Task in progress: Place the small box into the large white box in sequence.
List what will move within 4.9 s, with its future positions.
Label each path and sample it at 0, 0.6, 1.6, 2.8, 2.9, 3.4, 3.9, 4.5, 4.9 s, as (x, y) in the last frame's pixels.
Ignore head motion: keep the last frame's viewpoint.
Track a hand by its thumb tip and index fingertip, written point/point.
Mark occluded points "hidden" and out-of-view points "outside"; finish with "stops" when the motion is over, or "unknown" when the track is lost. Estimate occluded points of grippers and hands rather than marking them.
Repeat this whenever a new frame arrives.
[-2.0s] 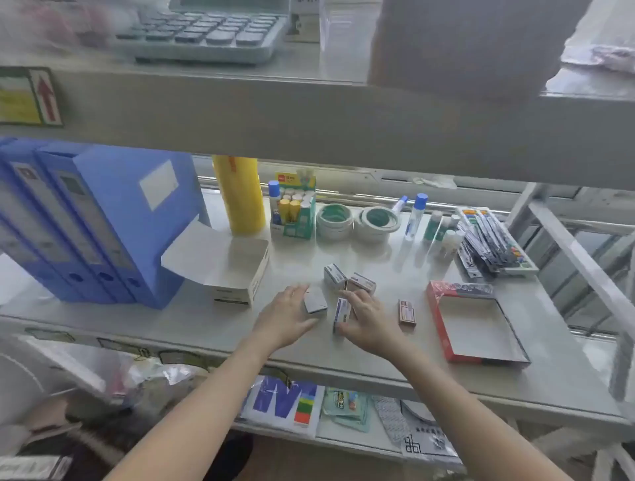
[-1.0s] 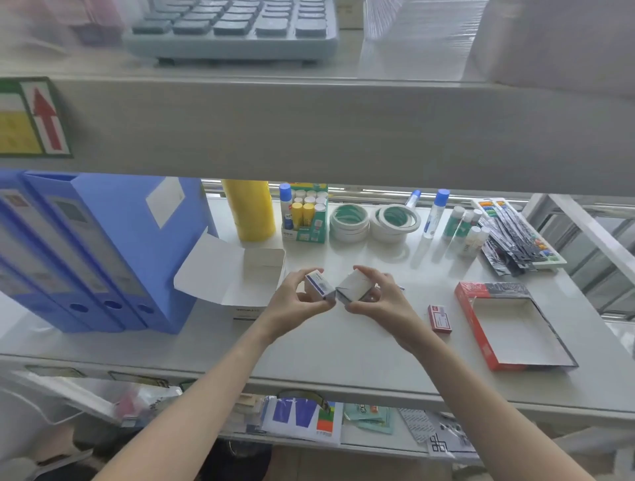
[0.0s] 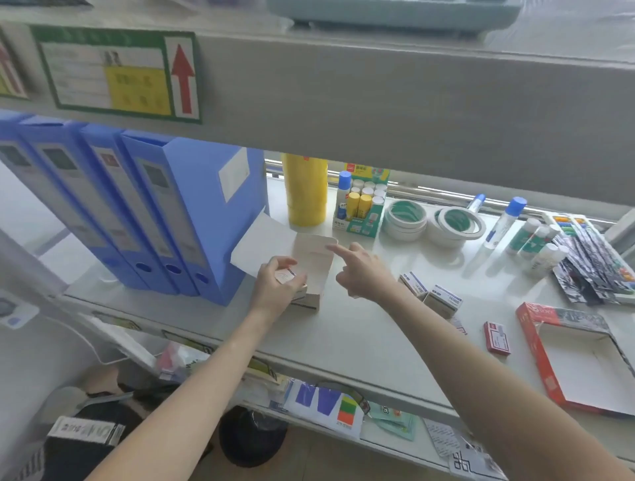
large white lidded box: (308, 266) (341, 269) (368, 310) (368, 310) (368, 310) (365, 311) (364, 296) (367, 299) (378, 309)
small white and blue box: (289, 279) (305, 282) (376, 286) (373, 284) (372, 283) (354, 289) (345, 292) (344, 298) (357, 302)
small white and blue box: hidden hidden (400, 314) (394, 317) (392, 317) hidden hidden hidden (379, 286)
left hand: (306, 272)/(299, 262) (318, 276)/(315, 268) (367, 287)/(342, 243) (365, 294)/(362, 266) (365, 294)/(360, 264) (351, 305)/(331, 256) (348, 300)/(329, 262) (347, 298)/(329, 263) (363, 270)/(367, 273)
right hand: (349, 270)/(326, 243) (359, 288)/(359, 294) (388, 284)/(383, 265) (376, 293)/(375, 260) (372, 293)/(370, 267) (351, 298)/(358, 279) (346, 302)/(358, 287) (346, 297)/(352, 287) (380, 256)/(375, 259)

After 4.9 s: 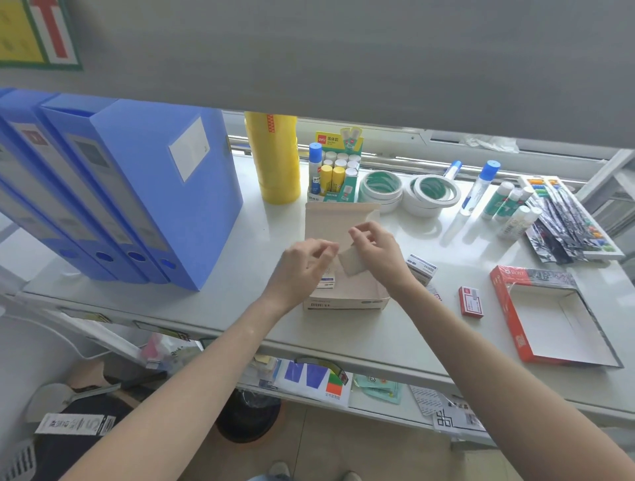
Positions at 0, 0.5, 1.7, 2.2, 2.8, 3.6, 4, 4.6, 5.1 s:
small white and blue box: (352, 260) (361, 256) (359, 246) (352, 273) (346, 273) (347, 274) (351, 276) (356, 279) (356, 279)
small white and blue box: (420, 269) (420, 269) (420, 269) (420, 269) (420, 269) (420, 269) (416, 265) (432, 249) (419, 246)
left hand: (333, 244)/(338, 248) (353, 267)/(353, 246) (365, 271)/(345, 222) (337, 281)/(302, 241) (331, 279)/(309, 255) (334, 272)/(295, 229) (383, 263)/(387, 242) (413, 255)/(406, 231) (413, 267)/(398, 234)
right hand: (351, 229)/(347, 232) (374, 226)/(367, 221) (339, 251)/(351, 238) (350, 279)/(348, 259) (345, 277)/(352, 259) (355, 265)/(345, 260) (413, 260)/(416, 242) (424, 259)/(435, 248) (405, 248)/(416, 231)

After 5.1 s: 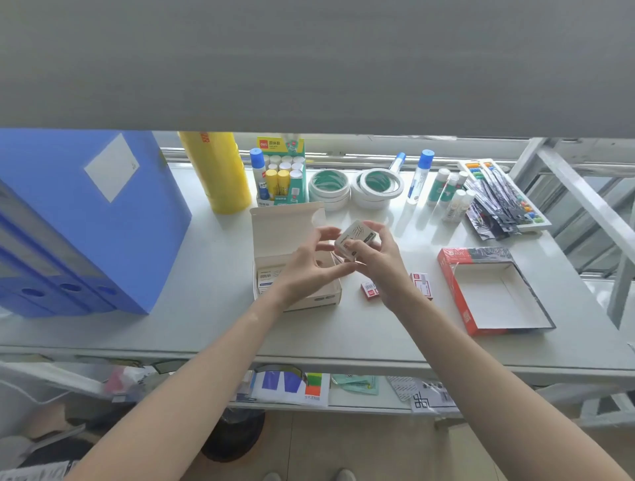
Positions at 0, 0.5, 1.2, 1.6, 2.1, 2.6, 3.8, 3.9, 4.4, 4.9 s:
small white and blue box: (355, 240) (313, 241) (278, 262) (264, 269) stops
small white and blue box: (341, 253) (341, 253) (341, 253) (341, 253) (341, 253) (342, 253) (314, 245) (309, 247) (303, 264) (298, 263)
left hand: (356, 261)/(341, 230) (320, 254)/(308, 229) (278, 273)/(264, 247) (269, 277)/(263, 259) (271, 276)/(266, 256) (331, 277)/(326, 249) (313, 259)/(303, 236) (307, 261)/(297, 237) (287, 280)/(257, 238) (273, 281)/(257, 245)
right hand: (348, 243)/(358, 225) (328, 235)/(331, 236) (291, 272)/(291, 251) (280, 272)/(278, 263) (290, 267)/(280, 258) (339, 262)/(341, 244) (314, 257)/(324, 221) (312, 261)/(313, 225) (305, 276)/(309, 255) (309, 270)/(303, 255)

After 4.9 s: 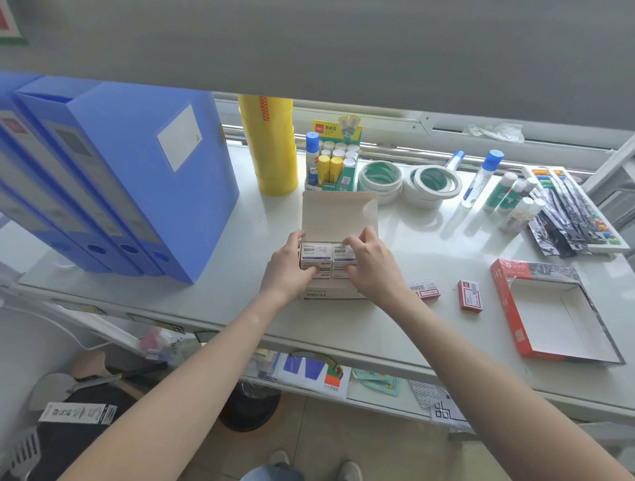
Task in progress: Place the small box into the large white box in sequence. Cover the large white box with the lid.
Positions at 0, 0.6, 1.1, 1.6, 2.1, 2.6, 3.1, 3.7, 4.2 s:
large white lidded box: (338, 264) (340, 261) (341, 264) (340, 270) (341, 272) (341, 269) (341, 269) (310, 258) (273, 247)
left hand: (316, 268)/(304, 231) (317, 252)/(296, 217) (287, 238)/(306, 226) (313, 258)/(304, 240) (316, 264)/(306, 246) (313, 276)/(310, 265) (321, 291)/(323, 256) (302, 283)/(285, 248) (255, 275)/(241, 238)
right hand: (355, 262)/(349, 247) (362, 245)/(360, 225) (393, 236)/(369, 234) (390, 267)/(381, 248) (376, 268)/(378, 255) (376, 278)/(375, 270) (368, 295)/(366, 266) (330, 274)/(343, 247) (289, 266)/(303, 242)

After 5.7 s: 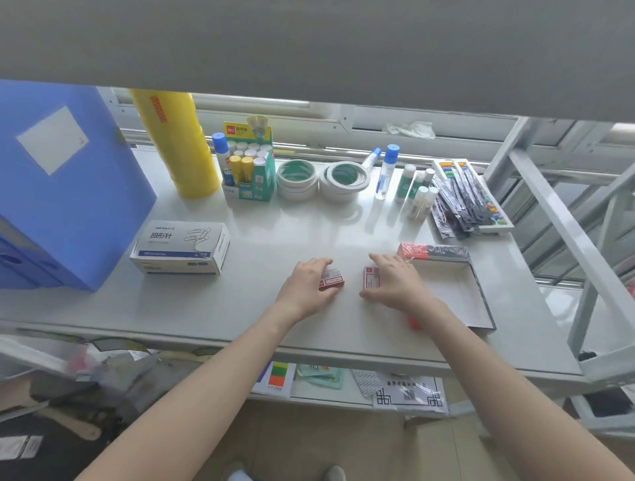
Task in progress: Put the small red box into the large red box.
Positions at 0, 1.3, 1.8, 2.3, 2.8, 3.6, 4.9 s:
small red box: (330, 280) (377, 258) (392, 265) (415, 268) (426, 274) (417, 276) (416, 277)
small red box: (371, 280) (418, 262) (430, 257) (429, 263) (437, 270) (419, 268) (409, 267)
large red open box: (449, 288) (449, 288) (449, 288) (449, 288) (449, 288) (432, 292) (426, 294)
left hand: (337, 286)/(329, 260) (388, 271)/(384, 239) (394, 254)/(389, 254) (417, 258)/(416, 255) (429, 263)/(421, 257) (404, 288)/(409, 259) (399, 288)/(401, 266)
right hand: (362, 290)/(371, 252) (412, 263)/(419, 255) (434, 259)/(436, 251) (427, 264)/(431, 255) (431, 283)/(434, 262) (422, 277)/(423, 263) (411, 282)/(426, 255)

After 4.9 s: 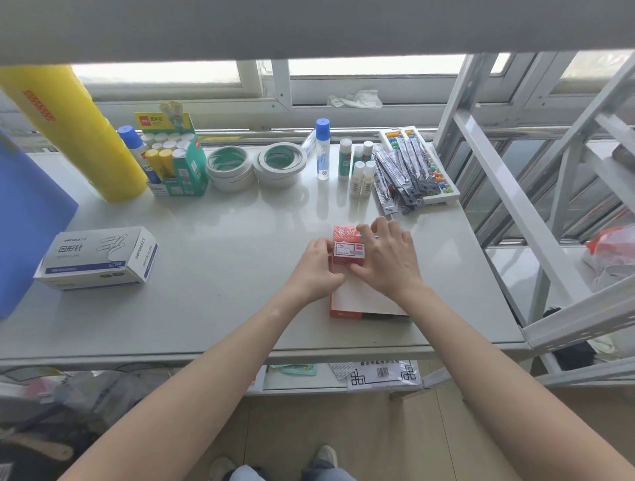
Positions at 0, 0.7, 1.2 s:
small red box: (346, 261) (346, 261) (311, 264)
small red box: (348, 250) (352, 251) (310, 252)
large red open box: (368, 277) (369, 273) (331, 274)
left hand: (337, 274)/(339, 250) (361, 262)/(346, 229) (304, 262)/(305, 223)
right hand: (351, 265)/(365, 235) (379, 262)/(398, 214) (368, 255)/(360, 226)

